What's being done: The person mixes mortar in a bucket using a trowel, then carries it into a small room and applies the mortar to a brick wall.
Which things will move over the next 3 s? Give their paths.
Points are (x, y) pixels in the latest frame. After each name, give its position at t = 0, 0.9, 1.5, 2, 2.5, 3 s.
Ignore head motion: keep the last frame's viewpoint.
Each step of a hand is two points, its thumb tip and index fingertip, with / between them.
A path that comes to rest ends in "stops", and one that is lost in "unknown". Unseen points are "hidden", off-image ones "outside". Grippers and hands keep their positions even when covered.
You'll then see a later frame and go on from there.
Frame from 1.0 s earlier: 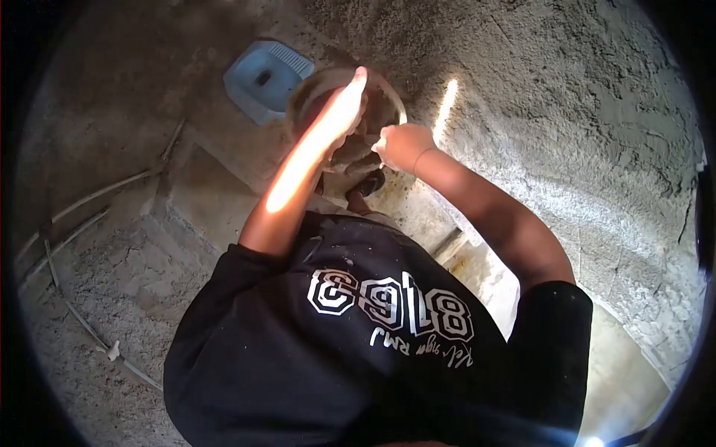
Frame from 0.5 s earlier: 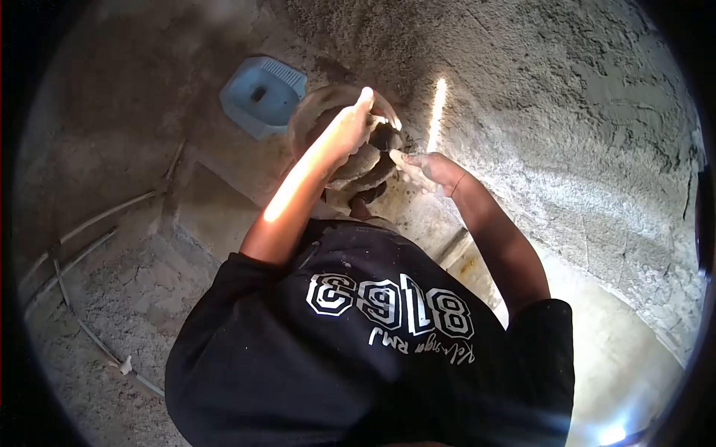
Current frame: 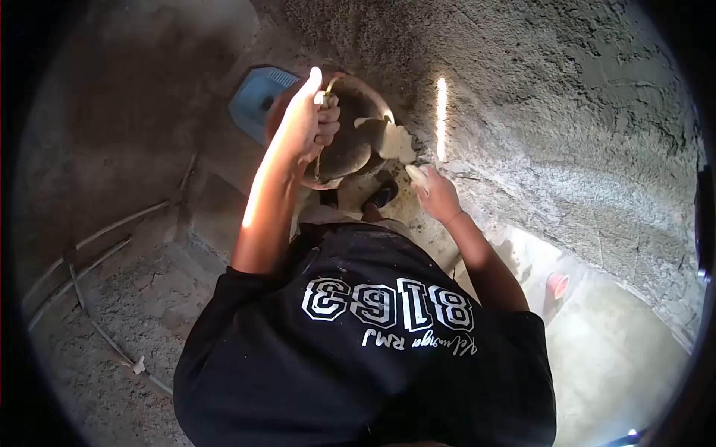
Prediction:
round mortar bucket: (333, 131) (425, 90) (491, 127) (487, 114) (453, 131) (386, 134)
wooden-handled metal trowel: (398, 150) (450, 176) (464, 137) (465, 185) (476, 137) (392, 139)
left hand: (318, 69)/(329, 105) outside outside/(490, 47) outside/(496, 29) (455, 38)/(455, 81) (479, 152)/(450, 149)
right hand: (411, 183)/(420, 170) (447, 198)/(455, 194) (481, 180)/(471, 182) (469, 204)/(469, 209) (496, 186)/(499, 179) (400, 173)/(402, 159)

